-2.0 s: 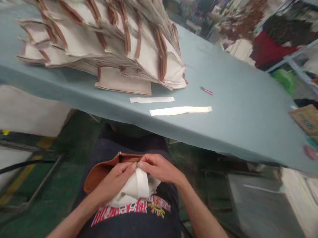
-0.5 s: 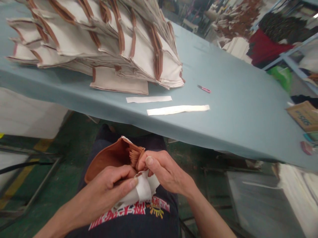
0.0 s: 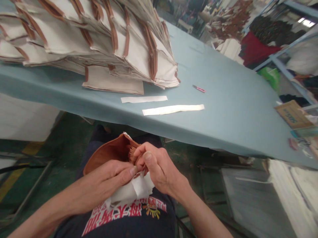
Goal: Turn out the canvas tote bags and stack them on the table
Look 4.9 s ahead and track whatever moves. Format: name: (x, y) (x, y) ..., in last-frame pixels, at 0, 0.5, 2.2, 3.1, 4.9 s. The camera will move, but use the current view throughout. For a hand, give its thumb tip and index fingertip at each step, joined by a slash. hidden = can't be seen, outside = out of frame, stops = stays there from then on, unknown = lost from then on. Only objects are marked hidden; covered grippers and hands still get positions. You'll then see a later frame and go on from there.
cream canvas tote bag with brown lining: (122, 169) (129, 159) (122, 172) (111, 184) (113, 196)
left hand: (142, 171)/(132, 189) (143, 167)/(138, 184) unknown
right hand: (140, 150)/(134, 162) (141, 146)/(137, 160) (132, 179)/(137, 183) (123, 180)/(135, 190) outside/(140, 213)

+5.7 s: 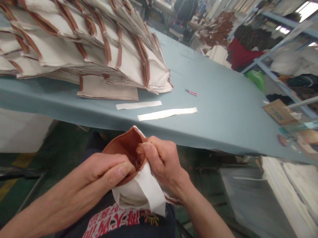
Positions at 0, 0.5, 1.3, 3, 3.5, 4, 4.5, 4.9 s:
cream canvas tote bag with brown lining: (135, 171) (133, 166) (130, 167) (127, 187) (127, 165) (140, 171) (144, 174) (143, 171)
left hand: (130, 162)/(115, 190) (133, 165)/(128, 187) (126, 177)/(120, 198) unknown
right hand: (141, 141)/(152, 161) (137, 147)/(142, 161) (137, 167)/(142, 177) (133, 156)/(134, 166) (149, 148)/(151, 156) (152, 142)/(165, 157) (154, 143)/(157, 157) (154, 145)/(160, 157)

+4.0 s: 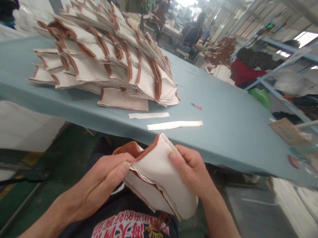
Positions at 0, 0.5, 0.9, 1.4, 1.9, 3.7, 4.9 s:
cream canvas tote bag with brown lining: (154, 177) (156, 181) (154, 178) (149, 178) (141, 188) (137, 197) (141, 190)
left hand: (128, 161)/(135, 176) (145, 162)/(145, 174) (144, 163)/(145, 177) (147, 163)/(141, 180) (139, 176)/(135, 191) unknown
right hand: (166, 150)/(176, 166) (166, 151)/(165, 166) (164, 154)/(169, 166) (166, 167)/(168, 153) (127, 195)/(138, 168) (140, 184)/(145, 194) (163, 171)/(166, 179)

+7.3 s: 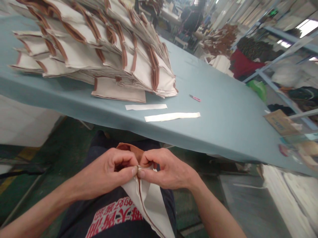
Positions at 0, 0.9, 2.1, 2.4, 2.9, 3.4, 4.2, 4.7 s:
cream canvas tote bag with brown lining: (144, 190) (141, 183) (140, 189) (140, 187) (141, 184) (141, 190) (139, 199) (144, 201)
left hand: (138, 172)/(127, 181) (133, 165)/(134, 175) (135, 170)/(123, 188) (141, 172)/(124, 189) (142, 167)/(125, 189) (139, 173)/(123, 194) (135, 180)/(130, 200) (137, 186)/(148, 187)
right hand: (134, 176)/(148, 175) (144, 168)/(148, 172) (142, 178)/(145, 183) (143, 178)/(145, 183) (142, 174)/(144, 179) (139, 168)/(154, 180) (139, 175)/(143, 182) (127, 174)/(149, 189)

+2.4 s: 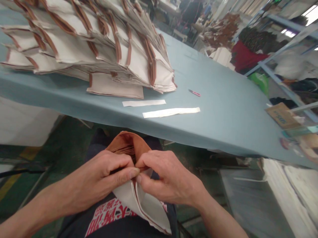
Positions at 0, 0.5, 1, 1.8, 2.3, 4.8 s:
cream canvas tote bag with brown lining: (137, 184) (138, 180) (138, 187) (135, 196) (140, 197) (139, 182)
left hand: (138, 168)/(121, 185) (138, 163)/(121, 185) (136, 169)/(120, 191) (131, 176)/(126, 197) (133, 182)/(145, 183) (127, 227)/(115, 224)
right hand: (140, 175)/(142, 179) (139, 170)/(141, 175) (135, 165)/(151, 176) (135, 172)/(141, 178) (122, 171)/(146, 185) (170, 153)/(165, 163)

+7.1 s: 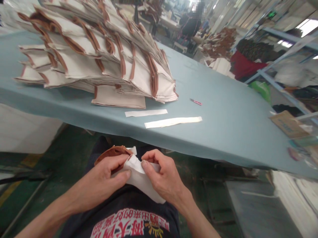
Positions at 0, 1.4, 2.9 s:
cream canvas tote bag with brown lining: (137, 172) (133, 177) (126, 171)
left hand: (131, 172)/(134, 178) (140, 173)/(131, 180) (123, 165)/(126, 165)
right hand: (144, 163)/(141, 163) (136, 169)/(134, 174) (134, 176)/(136, 181)

